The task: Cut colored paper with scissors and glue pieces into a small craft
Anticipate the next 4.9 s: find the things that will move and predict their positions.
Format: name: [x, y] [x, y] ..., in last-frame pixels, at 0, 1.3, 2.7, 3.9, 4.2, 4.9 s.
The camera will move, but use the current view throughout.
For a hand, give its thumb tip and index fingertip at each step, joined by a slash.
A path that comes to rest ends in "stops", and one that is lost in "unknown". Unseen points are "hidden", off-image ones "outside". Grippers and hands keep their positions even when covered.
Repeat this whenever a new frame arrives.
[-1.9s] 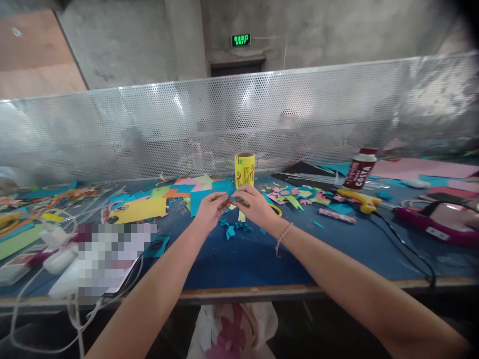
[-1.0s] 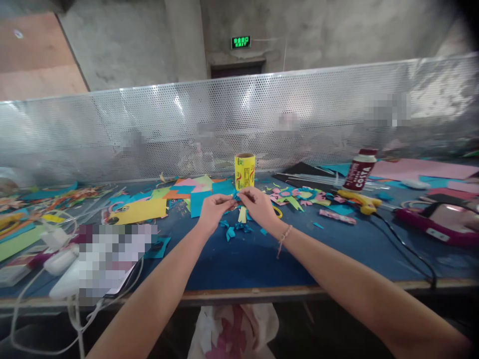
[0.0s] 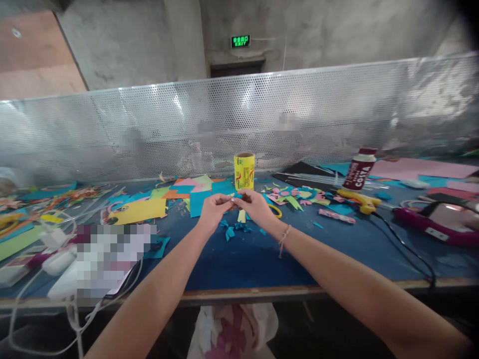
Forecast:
scissors with red and yellow handles: [272, 209] [272, 209] [261, 208] [247, 210] stops
small blue paper craft piece: [232, 200] [232, 201] [222, 196] [218, 188] stops
left hand: [235, 201]/[233, 200] [235, 204]/[231, 199] [223, 194]/[221, 193] [216, 190]/[216, 189] stops
right hand: [233, 199]/[235, 197] [233, 200]/[233, 202] [260, 210]/[264, 211] [235, 211]/[243, 210] stops

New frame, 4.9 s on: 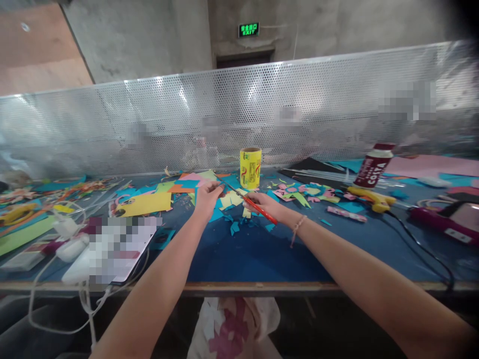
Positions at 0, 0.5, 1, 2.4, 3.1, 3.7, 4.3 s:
scissors with red and yellow handles: [254, 204] [253, 205] hidden [261, 204] [278, 202] stops
small blue paper craft piece: [225, 185] [226, 187] [225, 186] [228, 193] [237, 195] stops
left hand: [225, 185]/[223, 185] [224, 185]/[222, 187] [225, 185]/[221, 186] [231, 192]/[227, 192] [238, 199]/[235, 195] stops

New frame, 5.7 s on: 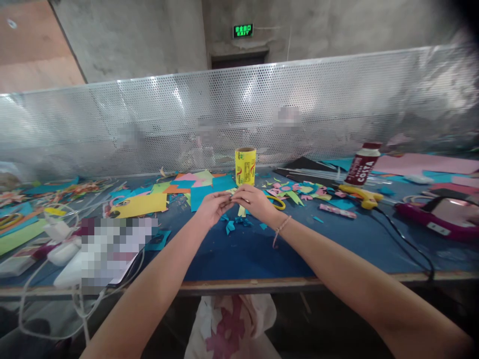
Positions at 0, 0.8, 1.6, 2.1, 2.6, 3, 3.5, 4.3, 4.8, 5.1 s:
left hand: [231, 197]/[230, 194] [232, 196]/[232, 193] [237, 200]/[237, 193] [234, 200]/[231, 193] [236, 198]/[234, 197] [234, 194]/[231, 195] [232, 194]/[231, 194] [234, 196]/[230, 198] [224, 195]/[220, 197] [226, 195]/[222, 196]
right hand: [234, 199]/[231, 201] [235, 198]/[233, 202] [234, 194]/[238, 190] [232, 196]/[236, 201] [234, 197]/[241, 206] [232, 195]/[236, 198] [239, 195]/[233, 197] [233, 200]/[235, 205] [232, 223]/[225, 218] [230, 228]/[228, 226]

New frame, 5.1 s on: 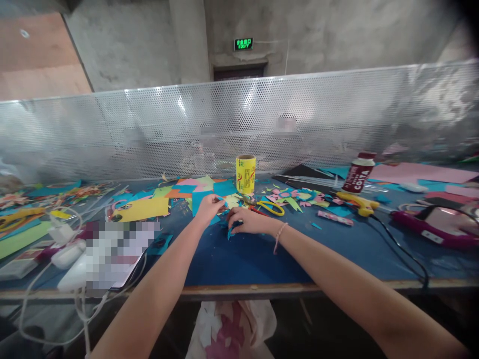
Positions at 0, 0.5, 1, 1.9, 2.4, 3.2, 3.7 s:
small blue paper craft piece: [225, 203] [226, 203] [230, 203] [231, 203] stops
small blue paper cutout: [230, 232] [239, 204] [239, 200] stops
left hand: [227, 200]/[223, 202] [230, 203]/[229, 200] [233, 207]/[234, 204] [233, 206]/[230, 205] [234, 206]/[231, 205] [236, 205]/[235, 208] [238, 208]/[236, 209]
right hand: [231, 233]/[229, 231] [235, 207]/[238, 205] [237, 202]/[240, 203] stops

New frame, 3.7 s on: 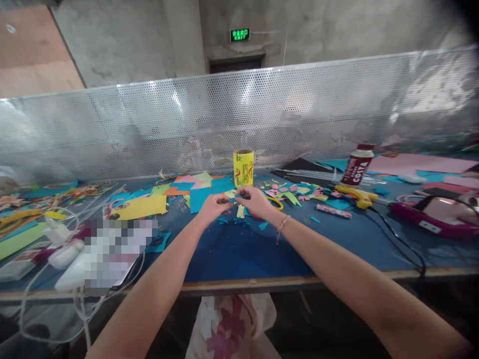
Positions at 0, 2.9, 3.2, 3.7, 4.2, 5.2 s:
yellow hot glue gun: [360, 194] [380, 171] [349, 158] [255, 165] [259, 181] [258, 185]
small blue paper craft piece: [232, 200] [230, 202] [229, 201] [227, 204] [231, 215] [236, 228]
left hand: [236, 203]/[234, 205] [232, 201]/[231, 205] [232, 201]/[231, 205] [230, 203]/[228, 207] [233, 214]/[231, 216] [235, 229]/[227, 228]
right hand: [236, 199]/[237, 197] [381, 177]/[374, 180] [349, 170]/[350, 169] [260, 176]/[262, 180] [254, 195]/[258, 194] [254, 197]/[259, 196]

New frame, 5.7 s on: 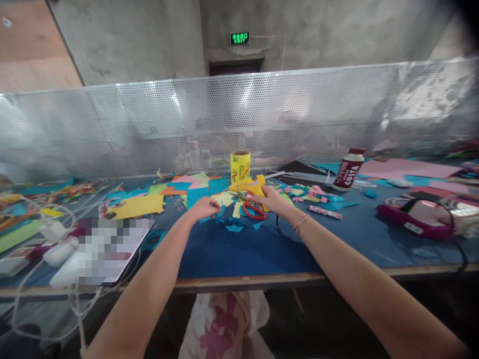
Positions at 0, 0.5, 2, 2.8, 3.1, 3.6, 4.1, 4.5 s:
yellow hot glue gun: [251, 186] [245, 192] [247, 192] [248, 192] [251, 189] [252, 201] [263, 202] [263, 202]
small blue paper craft piece: [219, 208] [216, 200] [217, 200] [218, 200] [218, 200] [219, 199] [223, 203] [228, 203]
left hand: [221, 211]/[220, 213] [219, 204]/[215, 202] [224, 203]/[215, 198] [225, 204]/[217, 198] [224, 202]/[215, 197] [224, 203]/[216, 197] [224, 205]/[222, 202] [228, 205]/[224, 203]
right hand: [248, 197]/[254, 198] [246, 205]/[251, 203] [252, 205]/[254, 203] [252, 205]/[254, 203] [251, 202]/[255, 197] [253, 206]/[257, 204] [236, 216]/[237, 215] [237, 204]/[241, 204]

